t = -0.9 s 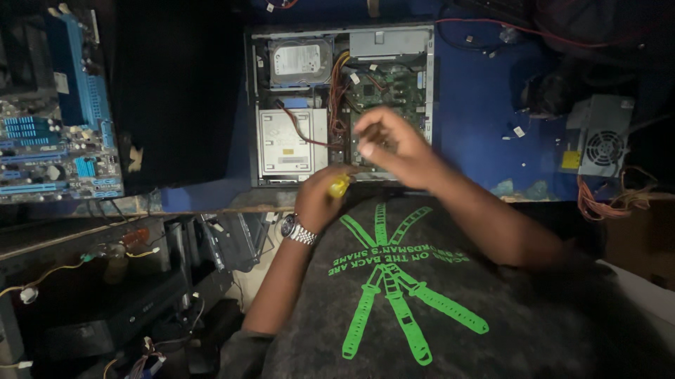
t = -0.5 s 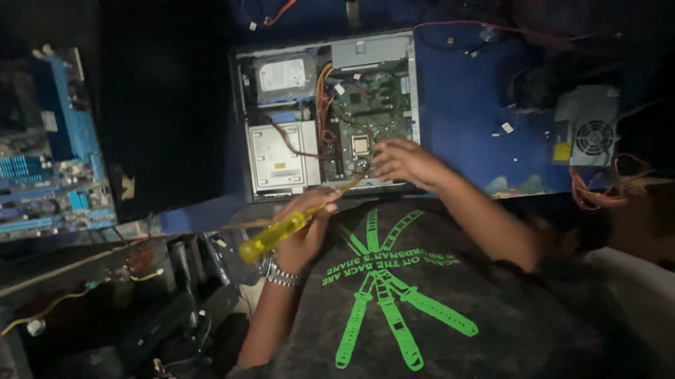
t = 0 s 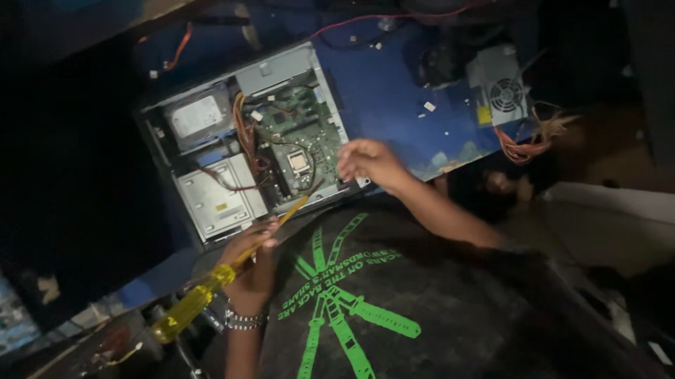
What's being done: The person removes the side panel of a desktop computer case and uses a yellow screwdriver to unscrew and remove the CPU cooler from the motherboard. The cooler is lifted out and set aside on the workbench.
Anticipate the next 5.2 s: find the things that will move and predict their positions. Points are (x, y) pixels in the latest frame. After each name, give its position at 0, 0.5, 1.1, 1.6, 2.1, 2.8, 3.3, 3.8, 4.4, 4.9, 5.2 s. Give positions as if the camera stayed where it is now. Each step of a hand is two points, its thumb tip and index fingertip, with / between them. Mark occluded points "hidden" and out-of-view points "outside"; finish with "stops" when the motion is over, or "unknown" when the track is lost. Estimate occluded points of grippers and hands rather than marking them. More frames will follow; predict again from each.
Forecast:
yellow-handled screwdriver: (219, 277) (228, 238) (245, 225) (276, 168) (338, 96) (341, 99) (303, 129) (275, 126) (270, 126) (267, 125) (284, 130)
left hand: (273, 239)/(269, 236) (273, 219)/(269, 212) (282, 208)/(278, 201) (290, 168)/(290, 154) (331, 118)/(334, 111) (338, 118)/(339, 110) (323, 146)/(318, 136) (305, 141)/(300, 129) (299, 140)/(294, 127) (294, 137)/(290, 122) (307, 140)/(305, 123)
right hand: (348, 155)/(341, 151) (429, 133)/(429, 129) (391, 119)/(389, 115) (326, 134)/(316, 104) (331, 100)/(322, 72) (331, 105)/(326, 78) (305, 128)/(294, 99) (275, 115)/(278, 112) (247, 122)/(256, 127) (263, 109)/(265, 108) (261, 131)/(282, 134)

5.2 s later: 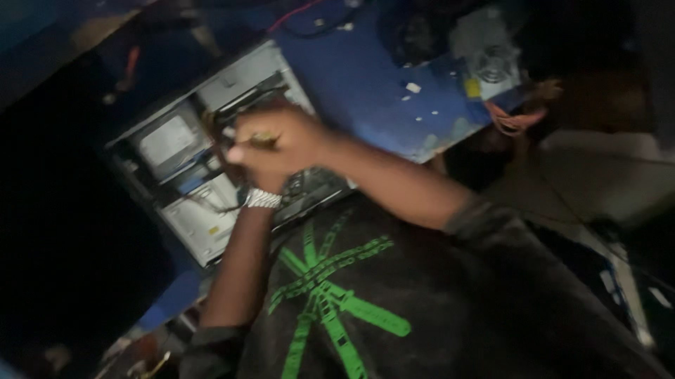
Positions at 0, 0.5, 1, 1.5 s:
yellow-handled screwdriver: (262, 140) (281, 124) (300, 105) (293, 94)
left hand: (290, 140)/(283, 122) (304, 120)/(300, 118) (314, 106)/(312, 113) (312, 105)/(301, 98)
right hand: (235, 157)/(259, 152) (248, 138)/(264, 122) (265, 130)/(276, 108) (320, 57)/(307, 61)

